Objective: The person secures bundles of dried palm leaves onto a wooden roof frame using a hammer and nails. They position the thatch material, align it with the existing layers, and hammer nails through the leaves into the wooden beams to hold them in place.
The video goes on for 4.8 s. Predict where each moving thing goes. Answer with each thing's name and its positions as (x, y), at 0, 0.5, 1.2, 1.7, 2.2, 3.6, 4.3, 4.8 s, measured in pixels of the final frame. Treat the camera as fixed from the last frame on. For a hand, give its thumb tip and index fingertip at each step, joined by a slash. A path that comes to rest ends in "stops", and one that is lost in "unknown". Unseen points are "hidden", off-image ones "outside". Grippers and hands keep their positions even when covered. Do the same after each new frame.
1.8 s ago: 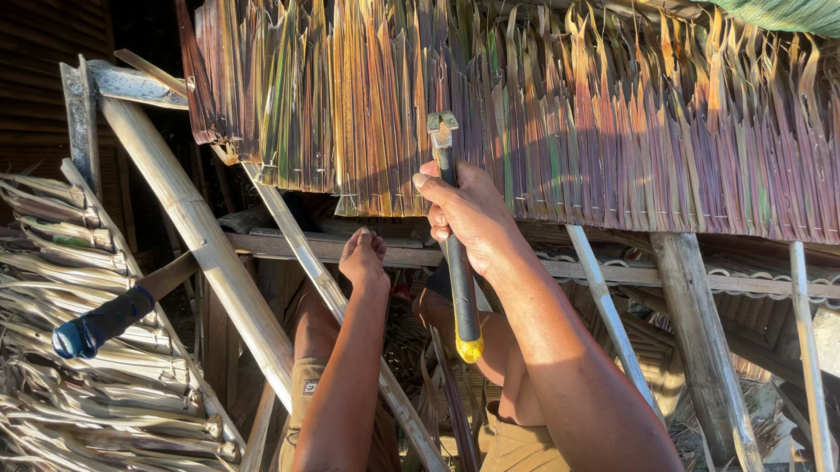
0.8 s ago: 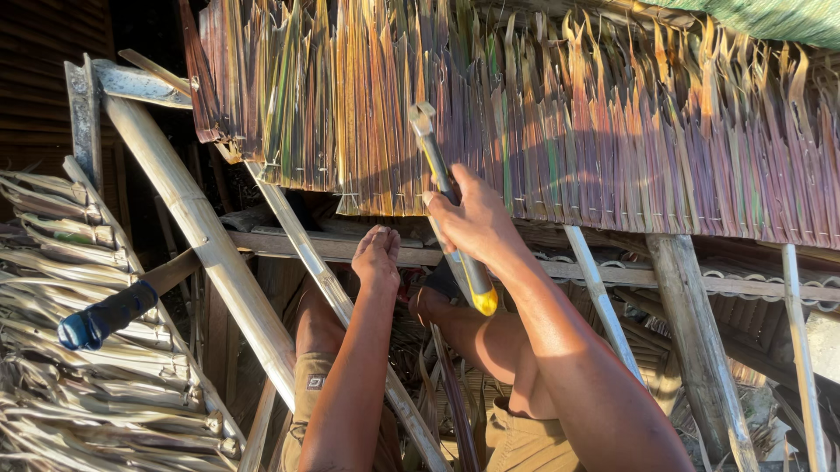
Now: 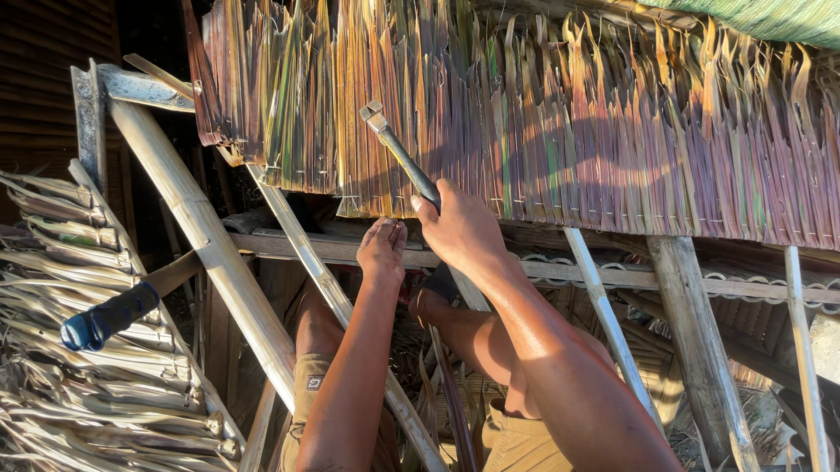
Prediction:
claw hammer with yellow and black handle: (420, 181) (418, 176) (420, 175) (420, 170) (416, 180) (416, 173) (406, 170) (413, 180)
dried brown palm thatch piece: hidden hidden hidden hidden hidden (285, 200) (326, 221) (354, 242)
left hand: (387, 221)/(386, 217) (394, 233)/(394, 231) (393, 231)/(375, 227) (366, 231)/(374, 225) (369, 226)/(374, 220) (379, 243)/(369, 243) (397, 216)/(379, 240) (397, 272)/(393, 279)
right hand: (416, 200)/(439, 201) (417, 204)/(439, 205) (421, 207)/(442, 203) (423, 205)/(446, 204) (414, 207)/(437, 206) (417, 207)/(439, 213) (409, 207)/(433, 218) (418, 215)/(440, 217)

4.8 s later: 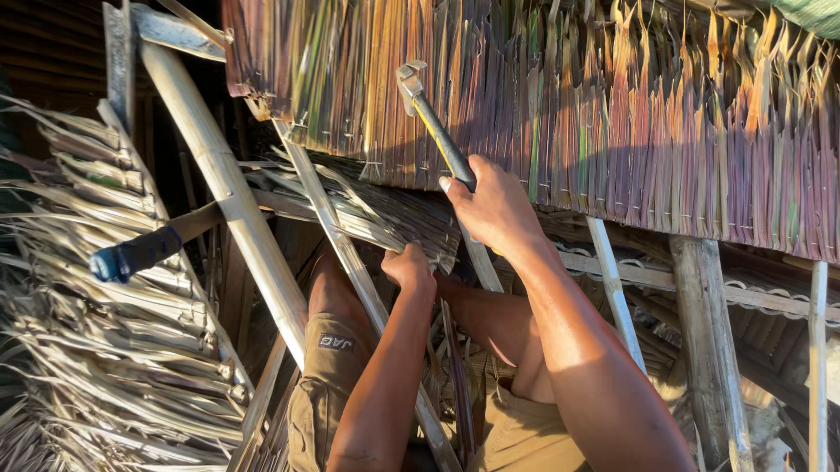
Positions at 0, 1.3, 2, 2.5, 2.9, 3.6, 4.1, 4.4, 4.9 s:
claw hammer with yellow and black handle: (446, 147) outside outside outside outside outside outside outside outside
dried brown palm thatch piece: (374, 210) outside outside outside outside outside outside outside outside
left hand: (414, 243)/(409, 250) outside outside outside outside outside outside outside outside
right hand: (447, 184)/(469, 188) outside outside outside outside outside outside unknown

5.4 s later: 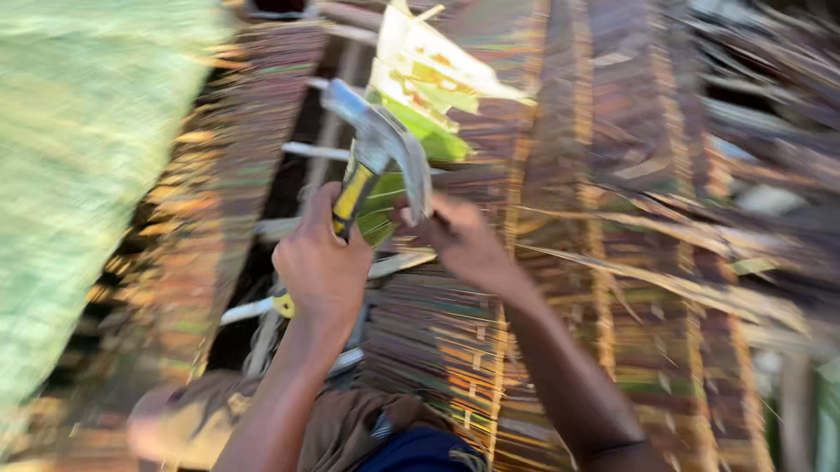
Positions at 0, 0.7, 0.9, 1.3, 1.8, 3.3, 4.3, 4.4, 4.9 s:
claw hammer with yellow and black handle: (346, 203) outside (75, 445) (177, 450) (128, 442) (218, 398) (214, 398) (211, 402) (218, 415)
short green palm leaf panel: (413, 118) outside outside outside outside outside outside outside outside
left hand: (349, 224)/(335, 190) outside (81, 465)/outside outside outside outside outside outside outside
right hand: (412, 223)/(400, 212) outside (61, 467)/(57, 448) (149, 444)/(147, 439) outside (222, 414)/(220, 409) stops

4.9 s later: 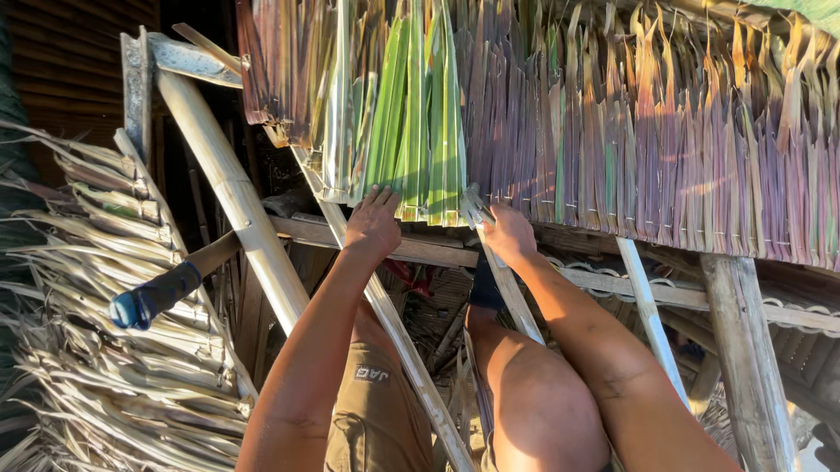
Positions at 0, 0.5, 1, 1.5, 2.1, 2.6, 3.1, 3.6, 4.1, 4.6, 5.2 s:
claw hammer with yellow and black handle: (486, 218) (552, 291) outside outside outside (552, 210) (498, 202) (495, 199) (493, 200) (491, 201) (540, 235)
short green palm leaf panel: (400, 131) (375, 231) outside outside outside (412, 93) (401, 132) stops
left hand: (390, 223)/(394, 193) outside outside outside outside (309, 168)/(304, 163) (325, 186)/(324, 176) (314, 179)/(313, 173) (327, 180)/(329, 174) (467, 198)/(467, 189) (478, 205)/(479, 198)
right hand: (483, 221)/(489, 215) (490, 289)/(495, 285) outside outside outside (520, 214)/(517, 210) (485, 210)/(494, 204) (484, 211)/(490, 200) (485, 211)/(490, 202) (481, 208)/(488, 197) (535, 251)/(533, 258)

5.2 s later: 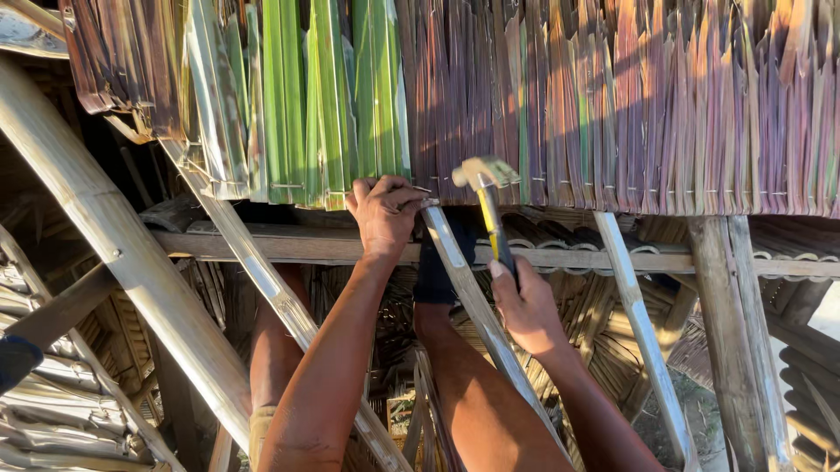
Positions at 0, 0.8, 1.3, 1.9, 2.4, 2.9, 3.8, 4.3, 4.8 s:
claw hammer with yellow and black handle: (497, 239) (496, 266) (514, 268) (475, 235) (538, 273) outside outside (374, 317) (309, 210)
left hand: (420, 200)/(420, 191) (422, 204)/(419, 197) (406, 212)/(407, 164) (405, 215)/(407, 172) (378, 273)/(363, 231) outside outside (170, 292)/(172, 270) (211, 178)/(210, 168)
right hand: (492, 264)/(491, 266) (489, 278)/(493, 275) (502, 283)/(500, 271) (483, 266)/(488, 269) (552, 319)/(571, 318) outside outside (372, 342)/(389, 365) (309, 231)/(335, 253)

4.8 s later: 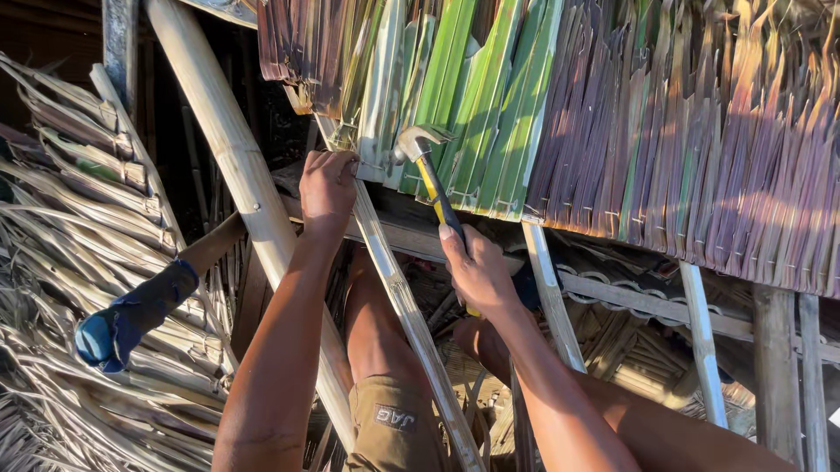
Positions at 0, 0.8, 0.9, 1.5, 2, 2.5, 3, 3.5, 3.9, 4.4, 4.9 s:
claw hammer with yellow and black handle: (444, 212) (429, 224) (428, 226) (403, 222) (442, 228) (443, 235) (474, 238) (398, 208) (424, 222) outside outside
short green palm leaf panel: (459, 111) (459, 111) (459, 111) (459, 111) (459, 111) (459, 114) (454, 100) (463, 102) (468, 97) (469, 81) (469, 81)
left hand: (351, 163)/(353, 154) (360, 178)/(358, 165) (360, 177)/(359, 166) (360, 180)/(360, 170) (365, 175)/(352, 163) (385, 169)/(383, 200) (385, 171)/(385, 198) (388, 176)/(382, 198) (389, 187)/(376, 203) outside outside
right hand: (443, 232)/(454, 257) (428, 243)/(443, 259) (428, 246)/(443, 261) (410, 245)/(420, 258) (440, 247)/(451, 261) (442, 258)/(450, 274) (430, 256)/(422, 259) (407, 239)/(422, 252) (423, 250)/(441, 263) outside outside

